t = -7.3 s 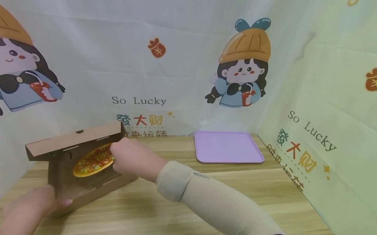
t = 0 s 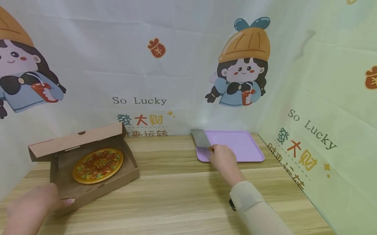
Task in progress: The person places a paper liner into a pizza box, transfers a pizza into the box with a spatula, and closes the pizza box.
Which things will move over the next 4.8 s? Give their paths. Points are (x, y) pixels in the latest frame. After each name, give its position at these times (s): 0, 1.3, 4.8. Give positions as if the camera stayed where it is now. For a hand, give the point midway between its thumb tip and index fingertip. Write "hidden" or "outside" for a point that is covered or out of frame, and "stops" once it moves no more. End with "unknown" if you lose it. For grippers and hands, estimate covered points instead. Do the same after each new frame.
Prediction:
metal spatula with wooden handle: (204, 143) (221, 145) (246, 147)
right hand: (204, 149) (221, 152) (245, 156)

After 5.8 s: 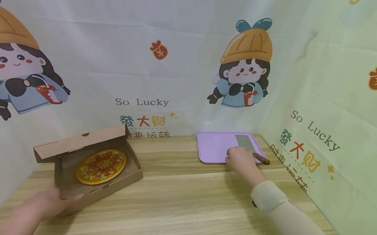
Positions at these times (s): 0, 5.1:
toy pizza: (101, 167) (131, 169)
cardboard pizza box: (93, 168) (125, 172)
left hand: (76, 192) (102, 193)
right hand: (222, 157) (165, 188)

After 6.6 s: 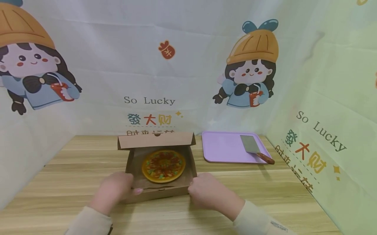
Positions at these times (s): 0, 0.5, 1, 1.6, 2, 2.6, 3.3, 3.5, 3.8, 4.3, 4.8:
toy pizza: (164, 166) (172, 165) (174, 165) (174, 165) (174, 165) (174, 165) hidden hidden hidden hidden hidden
cardboard pizza box: (160, 166) (169, 165) (170, 165) (170, 165) stops
left hand: (136, 185) (144, 184) (147, 184) (135, 137) (135, 134) (135, 146) (142, 169) (143, 173) (143, 178) (147, 174) (151, 177)
right hand: (193, 189) (202, 189) (205, 185) (201, 133) (195, 132) (196, 147) (194, 164) (195, 166) (195, 169) (192, 170) (190, 173)

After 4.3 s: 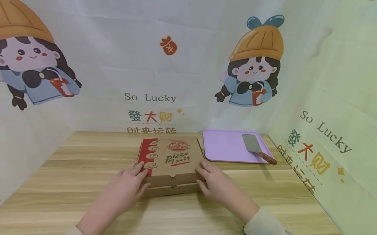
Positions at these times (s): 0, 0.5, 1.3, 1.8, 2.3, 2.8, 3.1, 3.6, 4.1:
left hand: (147, 173) (151, 175) (152, 178) (152, 179) (152, 180) stops

